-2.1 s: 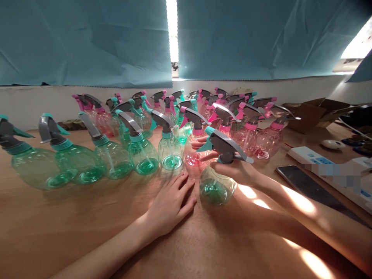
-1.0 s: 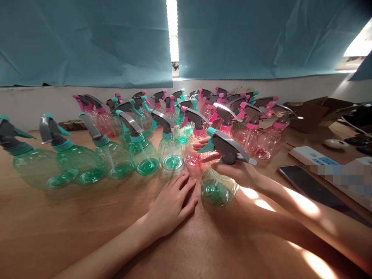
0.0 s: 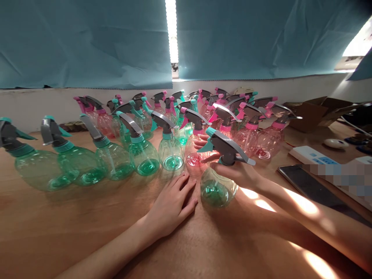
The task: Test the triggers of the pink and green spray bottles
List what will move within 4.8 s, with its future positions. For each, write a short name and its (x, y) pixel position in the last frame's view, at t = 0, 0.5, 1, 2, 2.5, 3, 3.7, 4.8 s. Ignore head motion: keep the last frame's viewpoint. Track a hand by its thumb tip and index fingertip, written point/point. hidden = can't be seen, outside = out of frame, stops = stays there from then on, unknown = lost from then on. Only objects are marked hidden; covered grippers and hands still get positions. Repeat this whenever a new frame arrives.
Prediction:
green spray bottle: (219, 179) (219, 179) (219, 179) (219, 180) (188, 192) (31, 251) outside hidden
green spray bottle: (41, 166) (41, 166) (41, 166) (41, 166) (41, 166) (41, 166) (41, 166) (41, 181)
left hand: (196, 198)/(198, 181) (196, 198)/(198, 181) (196, 199)/(198, 181) (195, 199)/(198, 182) (194, 220)/(182, 180) (69, 256)/(49, 219) (3, 197)/outside unknown
right hand: (209, 168)/(196, 143) (210, 163)/(195, 147) (210, 163)/(197, 148) (210, 166)/(196, 147) (176, 171)/(164, 159) outside outside/(17, 176) (10, 179)/(27, 171)

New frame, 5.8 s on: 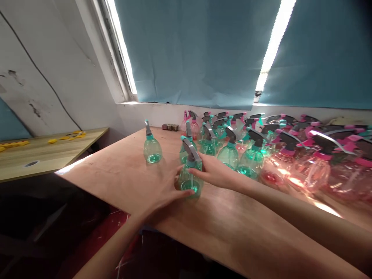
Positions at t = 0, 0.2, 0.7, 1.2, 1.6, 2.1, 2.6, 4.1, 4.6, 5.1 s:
green spray bottle: (191, 175) (219, 185) (285, 191) (297, 183) (296, 186) (294, 183) stops
right hand: (189, 170)/(192, 165) (221, 178)/(223, 170) (288, 174)/(279, 156) (298, 169)/(279, 147) (298, 173)/(290, 165) (288, 168)/(278, 148) (282, 166)/(277, 146) (294, 169)/(277, 151) (295, 170)/(285, 161) (286, 166)/(276, 157)

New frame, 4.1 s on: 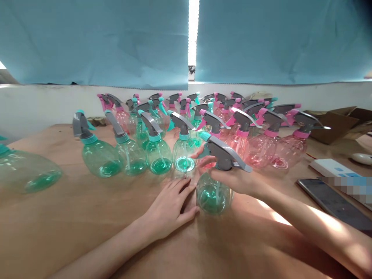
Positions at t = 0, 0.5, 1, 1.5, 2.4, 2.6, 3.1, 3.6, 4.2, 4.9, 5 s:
right hand: (211, 172)/(192, 151) (213, 171)/(202, 163) (205, 168)/(193, 158) (200, 166)/(188, 139) (198, 167)/(186, 143) (199, 167)/(186, 144) (207, 169)/(189, 146) (211, 170)/(194, 154) (209, 170)/(194, 151) (206, 168)/(194, 146) (206, 168)/(194, 146)

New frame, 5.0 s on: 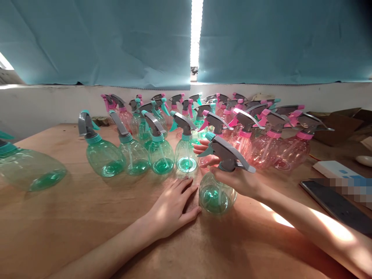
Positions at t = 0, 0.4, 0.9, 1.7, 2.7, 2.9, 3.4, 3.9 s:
right hand: (208, 168)/(197, 146) (209, 168)/(197, 159) (210, 169)/(201, 159) (214, 172)/(200, 157) (214, 171)/(201, 161) (210, 169)/(197, 151) (206, 167)/(196, 145) (207, 164)/(196, 141)

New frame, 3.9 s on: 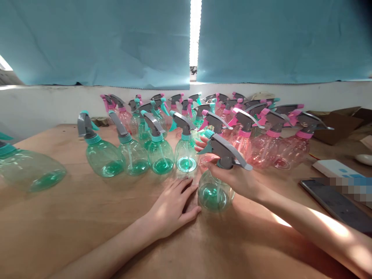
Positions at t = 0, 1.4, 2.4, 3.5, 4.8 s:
green spray bottle: (216, 184) (217, 183) (217, 183) (211, 185) (67, 176)
left hand: (199, 209)/(198, 187) (200, 210)/(198, 186) (199, 209)/(199, 187) (202, 209)/(198, 176) (70, 182)/(49, 170)
right hand: (207, 164)/(195, 141) (209, 167)/(196, 154) (206, 167)/(192, 141) (196, 165)/(187, 151) (66, 140)/(83, 127)

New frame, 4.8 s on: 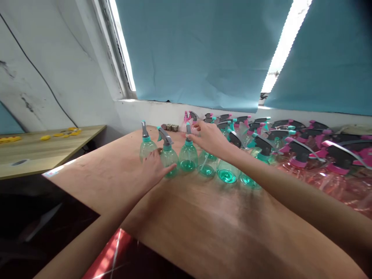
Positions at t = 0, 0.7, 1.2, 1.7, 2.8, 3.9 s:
green spray bottle: (169, 157) (168, 151) (168, 149) (170, 146) stops
green spray bottle: (188, 154) (189, 152) (187, 154) (204, 188) (316, 215) (315, 221)
left hand: (174, 162)/(164, 151) (173, 154)/(162, 146) (172, 153)/(162, 141) (211, 205)/(203, 175) (292, 248)/(283, 202) (283, 237)/(277, 205)
right hand: (190, 136)/(194, 129) (188, 134)/(190, 127) (187, 135)/(187, 128) (204, 173)/(200, 149) (328, 195)/(309, 175) (329, 199)/(331, 205)

